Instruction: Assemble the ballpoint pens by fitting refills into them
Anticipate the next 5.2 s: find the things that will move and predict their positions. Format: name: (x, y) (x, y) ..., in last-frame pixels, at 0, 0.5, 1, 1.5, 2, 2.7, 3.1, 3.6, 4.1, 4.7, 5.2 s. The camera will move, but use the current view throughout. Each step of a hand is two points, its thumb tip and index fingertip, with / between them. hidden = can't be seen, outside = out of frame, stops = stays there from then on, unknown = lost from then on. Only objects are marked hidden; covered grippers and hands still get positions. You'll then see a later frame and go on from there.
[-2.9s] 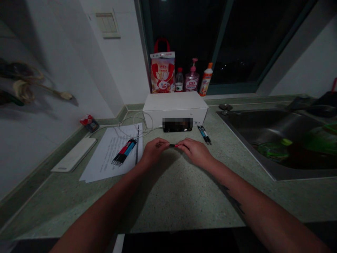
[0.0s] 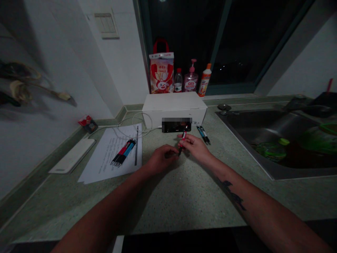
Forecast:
red and black ballpoint pen: (182, 141) (208, 130) hidden hidden hidden (207, 134) stops
red ballpoint pen (barrel with black clip): (122, 152) (122, 152) (122, 152) hidden hidden (176, 144) (175, 145) (175, 149) (177, 149) (181, 148) (187, 139)
left hand: (176, 157)/(177, 155) (173, 154)/(175, 151) (160, 145)/(161, 143) (126, 143)/(126, 143) (132, 136)/(131, 138) (168, 148)/(170, 145) (168, 147)/(170, 146) (171, 150)/(174, 149) (171, 151)/(175, 150) (170, 150)/(173, 149) (164, 150)/(166, 149)
right hand: (179, 140)/(177, 137) (212, 135)/(209, 132) (200, 136)/(202, 130) (198, 136)/(199, 130) (190, 138)/(188, 134) (181, 137)/(183, 145) (179, 144)/(178, 141) (177, 148)/(178, 154) (175, 152)/(174, 151) (178, 150)/(177, 148) (186, 139)/(181, 139)

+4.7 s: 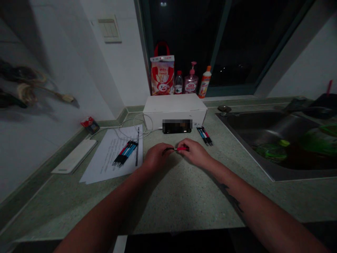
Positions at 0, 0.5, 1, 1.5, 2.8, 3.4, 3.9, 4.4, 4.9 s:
red ballpoint pen (barrel with black clip): (182, 149) (187, 140) (177, 148) (177, 144) (181, 145) (180, 147) (178, 148) (175, 149) (175, 149)
thin white pen refill: (175, 149) (173, 149) (179, 161) (179, 161) (179, 161) (179, 161) (179, 161) (174, 152) (174, 150)
black pen grip section: (170, 150) (164, 149) (169, 160) (169, 160) (169, 160) (169, 160) (169, 161) (167, 152) (162, 150)
left hand: (171, 151)/(173, 150) (165, 150)/(167, 150) (173, 147)/(173, 148) (173, 148)/(173, 146) (154, 147)/(162, 143) (165, 149)/(167, 151) (172, 163)/(171, 159) (168, 155)/(172, 153) (164, 150)/(165, 152)
right hand: (179, 151)/(177, 149) (186, 140)/(182, 140) (176, 151)/(173, 150) (181, 143)/(179, 138) (185, 146)/(181, 145) (184, 147)/(180, 147) (181, 145)/(179, 145) (178, 153)/(175, 153) (182, 150)/(179, 152)

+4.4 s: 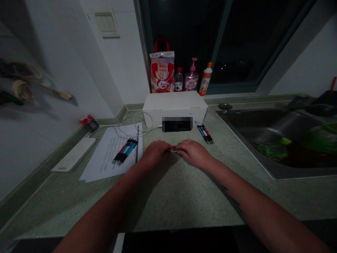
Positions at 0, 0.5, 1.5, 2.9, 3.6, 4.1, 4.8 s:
black pen grip section: (167, 150) (162, 148) (173, 147) (178, 146) (177, 161) (176, 164) (179, 147)
left hand: (168, 153)/(172, 151) (164, 148)/(166, 150) (174, 151)/(174, 147) (171, 148)/(173, 147) (157, 145)/(161, 146) (157, 148)/(161, 147) (169, 147)/(169, 146)
right hand: (178, 152)/(175, 151) (182, 149)/(179, 150) (177, 150)/(174, 150) (177, 150)/(175, 146) (175, 165)/(171, 163) (178, 149)/(177, 151) (179, 151)/(179, 149)

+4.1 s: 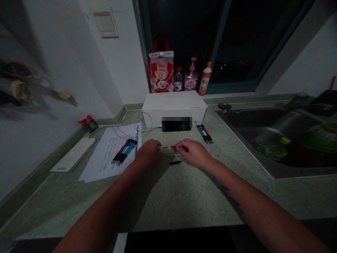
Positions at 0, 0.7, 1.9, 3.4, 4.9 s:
black pen grip section: (175, 163) (178, 147) (177, 145) (175, 146) (181, 161)
left hand: (156, 147)/(160, 147) (168, 147)/(168, 146) (171, 147)/(170, 145) (170, 147)/(170, 146) (164, 150)/(164, 153)
right hand: (178, 148)/(176, 150) (179, 150)/(178, 149) (177, 147)/(177, 146) (177, 145)/(177, 151) (182, 152)/(182, 154)

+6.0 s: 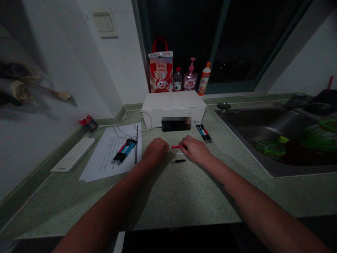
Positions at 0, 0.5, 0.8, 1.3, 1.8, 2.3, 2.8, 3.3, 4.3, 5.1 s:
red ballpoint pen (barrel with black clip): (177, 147) (175, 147) (180, 143) (185, 137) (192, 131) (186, 135) (185, 137) (185, 137) (180, 140) (175, 146)
thin white pen refill: (176, 153) (176, 153) (176, 153) (180, 154) (177, 144) (175, 137) (172, 137) (178, 131) (175, 140) hidden
black pen grip section: (180, 161) (180, 161) (180, 161) (180, 161) (180, 161) (180, 161) (180, 161) (180, 161) (167, 141) (169, 146)
left hand: (166, 147)/(168, 149) (168, 146)/(168, 147) (168, 146)/(169, 142) (168, 153)/(170, 154) (167, 146)/(168, 148) (164, 141)/(168, 140) (161, 139)/(165, 138) (168, 143)/(164, 129) (165, 143)/(169, 140) (169, 148)/(172, 147)
right hand: (182, 147)/(181, 147) (179, 149)/(178, 148) (180, 147)/(177, 144) (184, 136)/(184, 138) (189, 132)/(187, 130) (186, 136)/(181, 134) (185, 138)/(181, 136) (183, 140)/(179, 135) (186, 144)/(176, 141) (176, 147)/(173, 148)

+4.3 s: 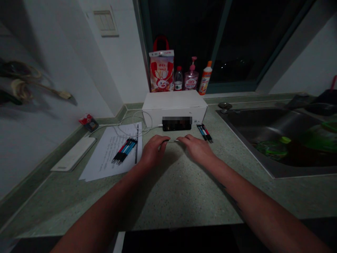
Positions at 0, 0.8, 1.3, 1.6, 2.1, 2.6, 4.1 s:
red ballpoint pen (barrel with black clip): (181, 140) (176, 146) (175, 147) (176, 147) (177, 145) stops
left hand: (165, 142)/(169, 140) (170, 148)/(173, 147) (170, 149)/(173, 148) (171, 150)/(174, 149) (169, 144)/(168, 142) (168, 143)/(167, 142) (165, 140)/(164, 140)
right hand: (187, 144)/(177, 141) (177, 147)/(173, 148) (177, 147)/(175, 150) (176, 149)/(175, 150) (177, 145)/(176, 147) (178, 145)/(176, 147) (178, 144)/(177, 145)

